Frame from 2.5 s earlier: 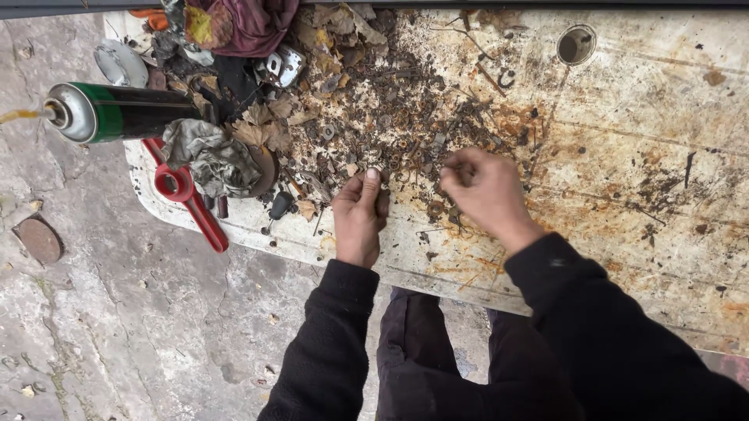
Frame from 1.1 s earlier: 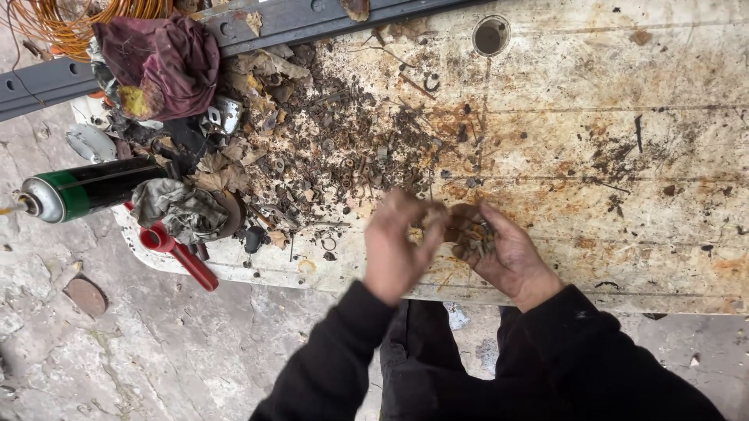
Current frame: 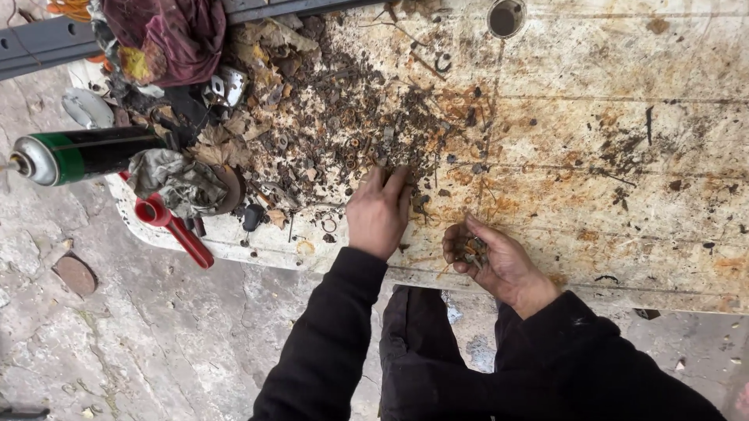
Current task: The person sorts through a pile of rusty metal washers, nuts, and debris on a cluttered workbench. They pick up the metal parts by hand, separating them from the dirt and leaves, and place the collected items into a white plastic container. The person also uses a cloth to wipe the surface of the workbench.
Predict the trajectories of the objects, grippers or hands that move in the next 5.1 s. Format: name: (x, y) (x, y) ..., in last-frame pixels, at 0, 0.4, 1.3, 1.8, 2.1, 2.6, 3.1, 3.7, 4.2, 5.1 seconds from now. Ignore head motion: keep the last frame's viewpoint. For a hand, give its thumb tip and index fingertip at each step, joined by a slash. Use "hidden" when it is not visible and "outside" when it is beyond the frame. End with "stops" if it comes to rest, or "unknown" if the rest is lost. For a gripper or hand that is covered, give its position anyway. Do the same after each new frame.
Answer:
handful of rusty washers and nuts: (472, 250) (470, 256) (439, 237) (416, 228) (420, 228) (414, 222) (419, 219) (426, 209) (432, 215) (430, 205)
left hand: (405, 187)/(399, 179) (408, 195)/(405, 185) (349, 171)/(343, 173) (365, 206)/(361, 203) (365, 196)/(362, 193) (335, 161)/(332, 159) (369, 164)/(366, 160) (379, 184)/(373, 185) (368, 144)/(361, 150) (350, 170)/(348, 171)
right hand: (471, 218)/(452, 235) (470, 221)/(441, 231) (435, 205)/(417, 221) (409, 198)/(396, 211) (411, 197)/(395, 208) (403, 192)/(389, 206) (409, 187)/(393, 201) (422, 176)/(402, 186) (429, 181)/(411, 193) (426, 176)/(406, 185)

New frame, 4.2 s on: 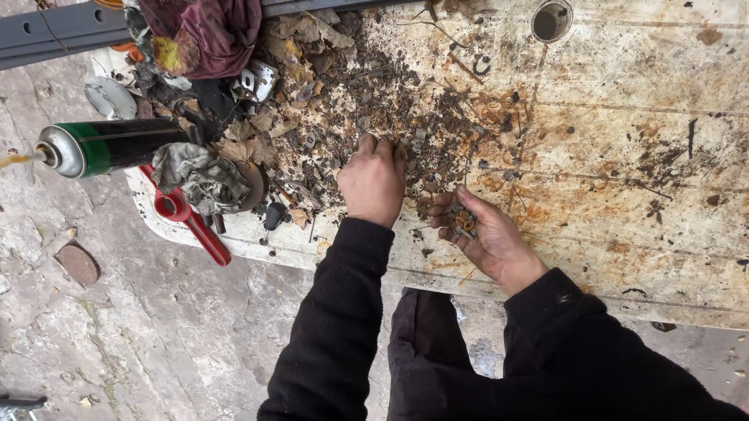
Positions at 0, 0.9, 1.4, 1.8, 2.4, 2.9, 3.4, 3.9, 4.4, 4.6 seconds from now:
handful of rusty washers and nuts: (462, 222) (462, 212) (460, 211) (450, 216) (465, 217) (463, 220) (499, 241) (509, 249) (500, 250) (479, 243)
left hand: (397, 146)/(389, 152) (379, 173)/(378, 174) (341, 176)/(341, 172) (394, 205)/(390, 200) (403, 155)/(397, 151) (438, 210)/(439, 195) (409, 188)/(405, 184) (429, 210)/(421, 204) (410, 211)/(414, 208) (451, 236)/(454, 229)
right hand: (461, 187)/(441, 199) (459, 182)/(437, 190) (456, 178)/(432, 190) (448, 184)/(429, 195) (464, 183)/(445, 197) (462, 187)/(447, 198) (500, 209)/(484, 228) (512, 216)/(494, 232) (501, 216)/(482, 232) (482, 214)/(465, 226)

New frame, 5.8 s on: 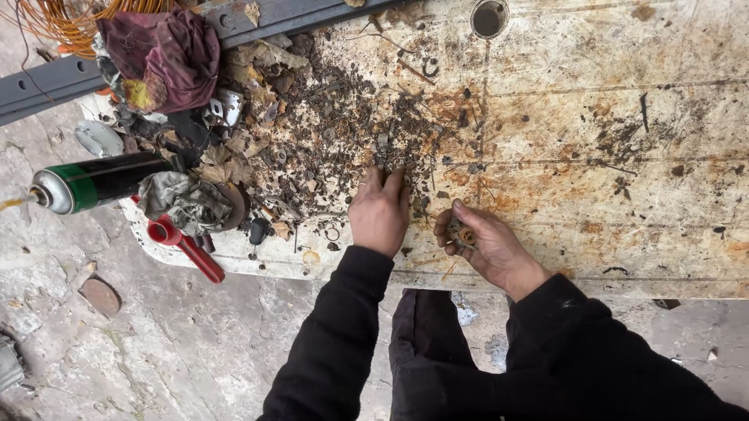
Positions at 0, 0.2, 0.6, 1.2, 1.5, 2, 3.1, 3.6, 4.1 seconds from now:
handful of rusty washers and nuts: (463, 236) (466, 236) (455, 237) (453, 246) (449, 232) (448, 249) stops
left hand: (402, 185)/(395, 175) (398, 181)/(384, 173) (425, 229)/(421, 221) (383, 126)/(381, 122) (415, 213)/(413, 211) (355, 136)/(349, 132) (344, 124)/(340, 125) (319, 128)/(318, 128) (308, 122)/(305, 116)
right hand: (457, 203)/(441, 222) (461, 202)/(445, 223) (451, 204)/(435, 219) (449, 210)/(435, 232) (445, 200)/(431, 214) (440, 214)/(428, 237) (447, 211)/(433, 236) stops

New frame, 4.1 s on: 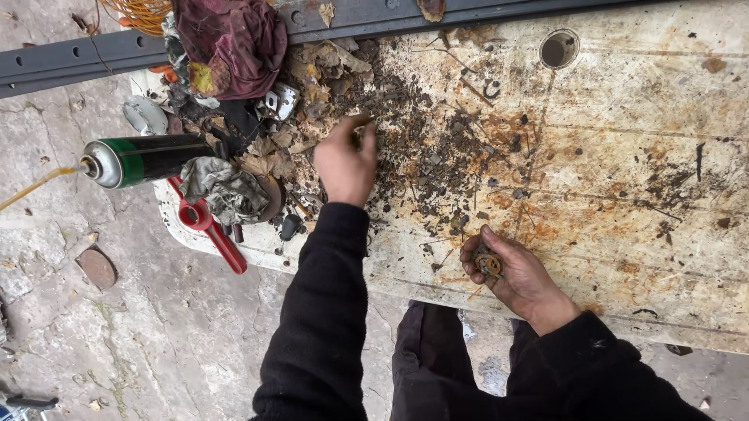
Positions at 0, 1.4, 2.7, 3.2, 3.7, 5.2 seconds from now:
left hand: (361, 124)/(359, 117) (343, 128)/(344, 132) (351, 114)/(354, 110) (322, 155)/(324, 155) (378, 120)/(377, 115) (380, 178)/(388, 175)

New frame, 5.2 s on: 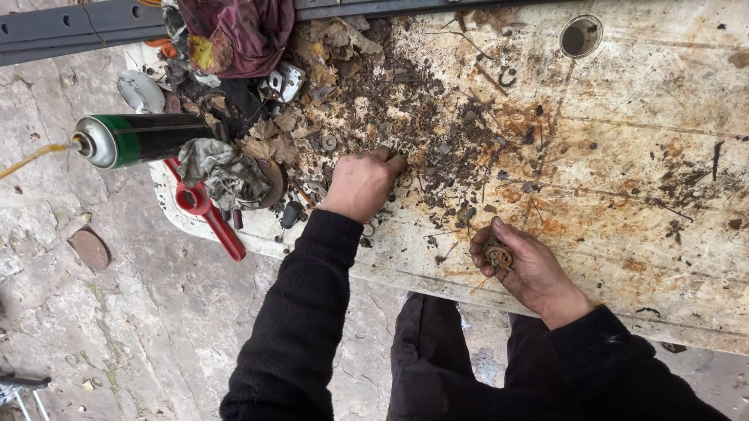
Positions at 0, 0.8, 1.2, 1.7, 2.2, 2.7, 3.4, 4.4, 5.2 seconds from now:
handful of rusty washers and nuts: (499, 257) (500, 261) (505, 266) (503, 273) (512, 269) (516, 269) (514, 272) (507, 271) (507, 268)
left hand: (385, 168)/(393, 164) (406, 187)/(403, 180) (406, 199)/(395, 200) (432, 169)/(428, 158) (389, 159)/(379, 151) (401, 157)/(389, 146) (413, 191)/(404, 191) (429, 181)/(425, 186) (393, 129)/(396, 131)
right hand: (499, 220)/(480, 243) (499, 225)/(480, 249) (504, 229)/(485, 254) (501, 236)/(482, 259) (512, 233)/(493, 255) (516, 233)/(497, 256) (514, 234)/(495, 255) (506, 232)/(487, 254) (507, 233)/(488, 256)

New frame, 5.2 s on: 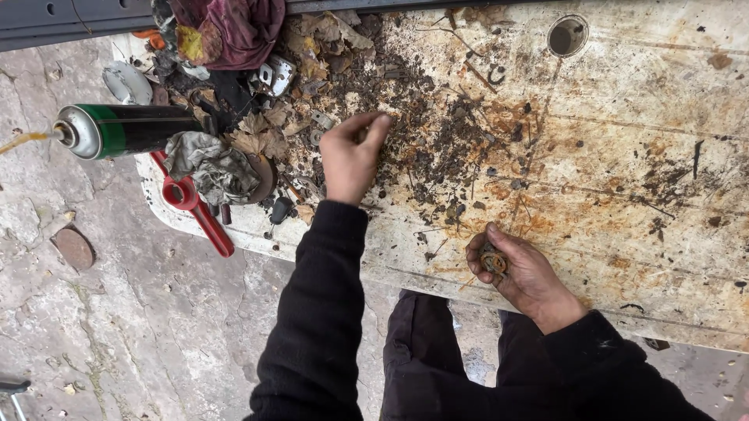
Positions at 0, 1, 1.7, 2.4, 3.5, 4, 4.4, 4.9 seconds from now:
left hand: (382, 123)/(385, 126) (347, 116)/(357, 120) (354, 129)/(356, 135) (354, 113)/(357, 120) (355, 126)/(352, 128) (355, 141)/(354, 145) (331, 157)/(335, 155) (372, 168)/(369, 163)

